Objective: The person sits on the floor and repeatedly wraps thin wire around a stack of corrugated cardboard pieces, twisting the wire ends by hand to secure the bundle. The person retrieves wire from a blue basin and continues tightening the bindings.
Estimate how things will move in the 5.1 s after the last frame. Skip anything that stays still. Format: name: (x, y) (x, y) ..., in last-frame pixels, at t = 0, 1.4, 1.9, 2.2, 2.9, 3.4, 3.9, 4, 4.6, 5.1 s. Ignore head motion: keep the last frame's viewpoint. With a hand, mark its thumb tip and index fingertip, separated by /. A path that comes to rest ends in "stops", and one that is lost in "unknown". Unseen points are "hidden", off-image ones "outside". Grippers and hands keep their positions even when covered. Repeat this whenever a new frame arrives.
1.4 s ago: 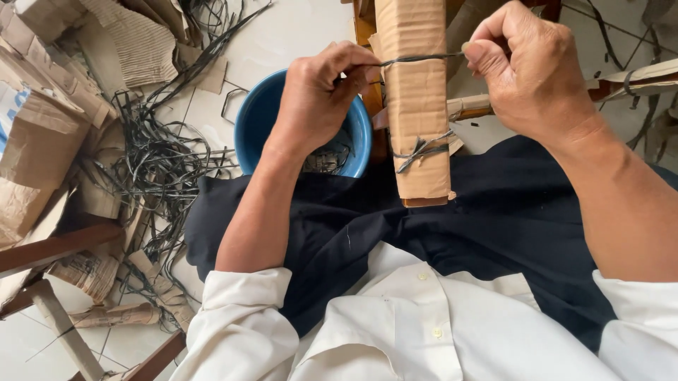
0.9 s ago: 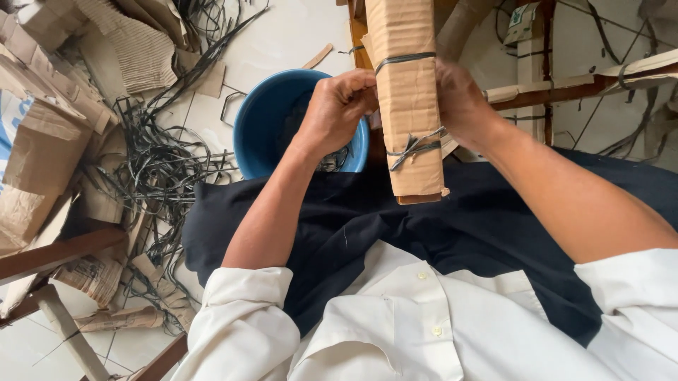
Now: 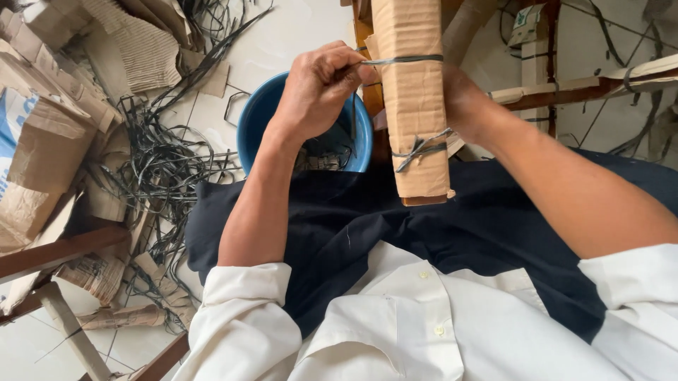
black plastic tie string: (408, 59) (394, 40) (402, 52) (413, 46) (405, 57) (405, 33) (395, 38) (398, 45) (404, 48) (400, 51)
left hand: (370, 71)/(374, 79) (371, 29)/(366, 19) (391, 53)/(393, 36) (398, 37)/(395, 47) (400, 50)/(410, 47) (400, 70)/(387, 80) (387, 71)/(398, 68) (377, 73)/(412, 48) (396, 40)/(414, 37) (401, 52)/(407, 37)
right hand: (396, 76)/(391, 74) (388, 44)/(387, 36) (393, 27)/(402, 42) (401, 26)/(408, 29) (393, 41)/(390, 33) (376, 38)/(365, 29) (367, 50)/(352, 54) (367, 56)/(358, 59) (411, 26)/(416, 39) (415, 56)/(414, 59)

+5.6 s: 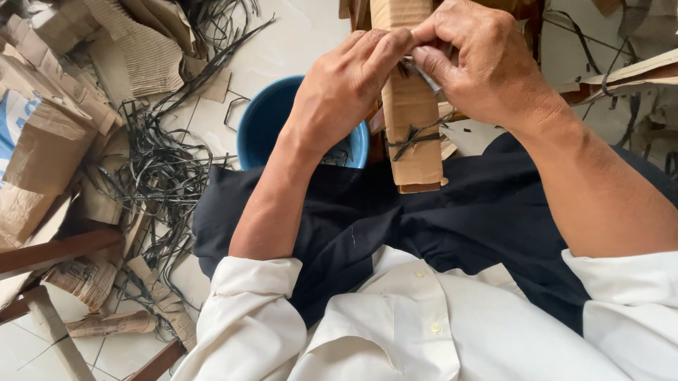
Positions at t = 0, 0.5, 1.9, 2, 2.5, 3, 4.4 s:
black plastic tie string: (409, 64) (413, 45) (396, 55) (398, 60) (397, 56) (401, 54) (394, 49)
left hand: (389, 58)/(407, 35) (389, 62)/(394, 63) (377, 64)/(372, 54) (370, 74)/(369, 63) (365, 46)/(363, 64) (371, 38)/(368, 65) (387, 48)/(390, 38)
right hand: (412, 47)/(407, 41) (405, 40)/(400, 46) (430, 35)/(429, 52) (443, 43)/(439, 52) (427, 27)/(429, 51) (422, 15)/(418, 46) (413, 42)/(417, 50)

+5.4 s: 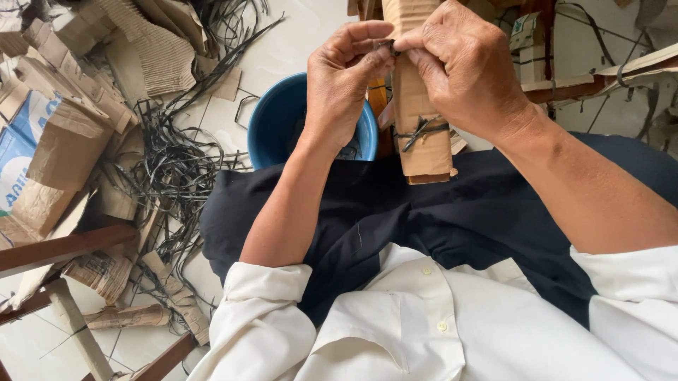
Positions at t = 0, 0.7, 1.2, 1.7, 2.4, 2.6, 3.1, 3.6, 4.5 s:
black plastic tie string: (390, 47) (393, 45) (402, 48) (409, 46) (424, 42) (433, 46) (414, 47) (416, 49) (400, 49)
left hand: (391, 49)/(390, 27) (391, 50)/(370, 23) (389, 50)/(368, 32) (383, 71)/(381, 44) (401, 41)/(406, 41) (417, 41)/(422, 41) (387, 43)/(380, 66) (390, 55)/(382, 70) (381, 33)/(379, 5)
right hand: (406, 42)/(398, 40) (409, 45)/(407, 47) (400, 9)/(426, 29) outside/(463, 25) (436, 6)/(453, 42) (436, 11)/(454, 45) (438, 4)/(448, 38) (440, 6)/(459, 30) outside

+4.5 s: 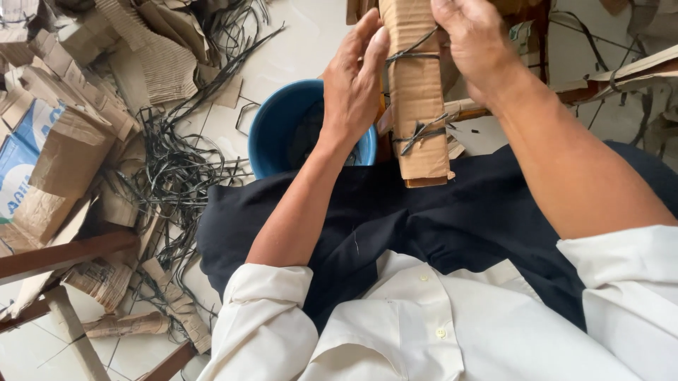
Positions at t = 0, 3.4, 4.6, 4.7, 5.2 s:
black plastic tie string: hidden (281, 80) outside outside outside
left hand: (381, 39)/(378, 14) (289, 79)/(284, 84) outside outside (347, 4)/(351, 10)

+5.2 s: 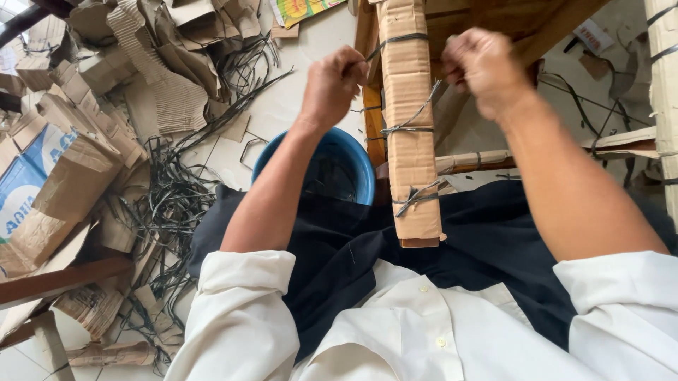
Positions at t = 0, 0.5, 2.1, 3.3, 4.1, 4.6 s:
black plastic tie string: (396, 39) (403, 40) (419, 18) (412, 11) (413, 18) (415, 31)
left hand: (365, 68)/(368, 73) (412, 72)/(408, 69) (425, 25)/(425, 39) (397, 31)/(391, 25) (397, 35)/(396, 12) (405, 51)/(414, 19)
right hand: (447, 42)/(445, 56) (421, 60)/(408, 62) outside/(468, 23) (421, 13)/(419, 14) (421, 20)/(422, 25) (423, 18)/(425, 42)

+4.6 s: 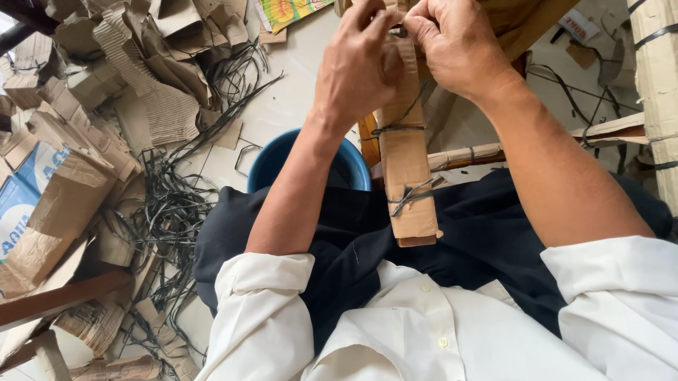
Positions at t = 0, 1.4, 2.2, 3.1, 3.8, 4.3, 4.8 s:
black plastic tie string: (397, 31) (402, 26) (388, 37) (388, 40) (386, 42) (386, 35) (387, 33)
left hand: (389, 51)/(396, 19) (381, 35)/(383, 41) (353, 51)/(373, 49) (376, 52)/(363, 66) (363, 50)/(353, 71) (369, 24)/(376, 32) (365, 6)/(371, 26)
right hand: (405, 17)/(409, 40) (408, 8)/(420, 22) outside/(426, 26) (418, 2)/(428, 34) (416, 12)/(416, 25) (413, 23)/(424, 42) (402, 26)/(416, 34)

